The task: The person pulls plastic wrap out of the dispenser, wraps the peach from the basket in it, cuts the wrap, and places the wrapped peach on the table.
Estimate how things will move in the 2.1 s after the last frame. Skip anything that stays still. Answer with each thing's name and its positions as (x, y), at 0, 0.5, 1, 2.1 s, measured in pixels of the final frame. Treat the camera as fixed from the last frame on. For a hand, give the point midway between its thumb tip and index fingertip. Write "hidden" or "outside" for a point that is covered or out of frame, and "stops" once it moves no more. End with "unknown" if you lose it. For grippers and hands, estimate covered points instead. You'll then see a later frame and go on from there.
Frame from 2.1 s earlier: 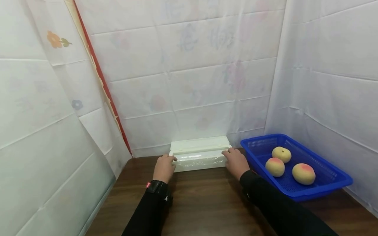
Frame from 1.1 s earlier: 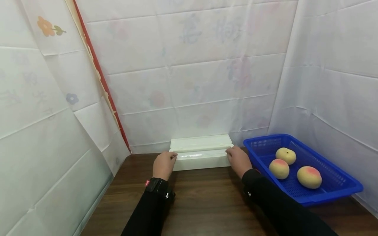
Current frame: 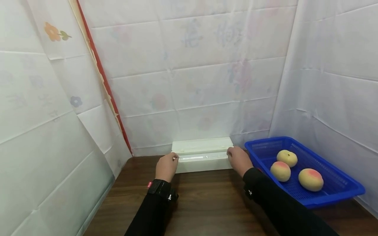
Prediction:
clear plastic wrap sheet: (203, 158) (203, 155) (203, 153) (204, 147)
left hand: (173, 158) (174, 157) (173, 154) (171, 142)
right hand: (223, 155) (222, 152) (222, 147) (225, 138)

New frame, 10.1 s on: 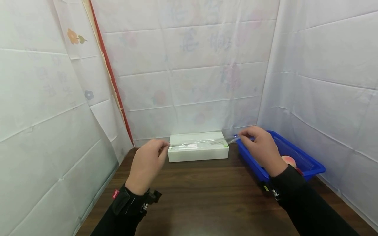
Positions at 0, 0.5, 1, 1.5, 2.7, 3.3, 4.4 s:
clear plastic wrap sheet: (201, 143) (202, 144) (203, 149) (203, 155) (205, 166) (206, 174) (205, 185)
left hand: (163, 147) (164, 150) (163, 156) (165, 166) (168, 185) (169, 196) (172, 219)
right hand: (235, 137) (237, 140) (238, 146) (241, 154) (244, 171) (243, 184) (242, 209)

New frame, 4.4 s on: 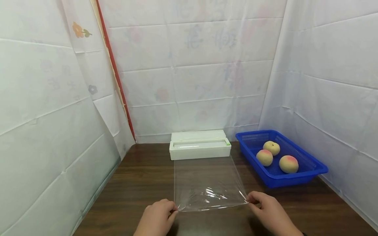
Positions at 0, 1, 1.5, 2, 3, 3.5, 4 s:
clear plastic wrap sheet: (207, 182) (208, 189) (207, 188) (210, 188) (207, 188) (212, 189) (212, 188)
left hand: (173, 215) (174, 230) (172, 232) (172, 230) outside unknown
right hand: (243, 206) (241, 224) unknown

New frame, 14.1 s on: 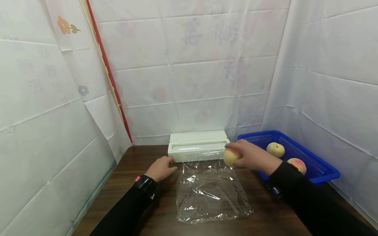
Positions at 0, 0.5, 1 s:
yellow-pink peach: hidden (213, 186) (212, 202)

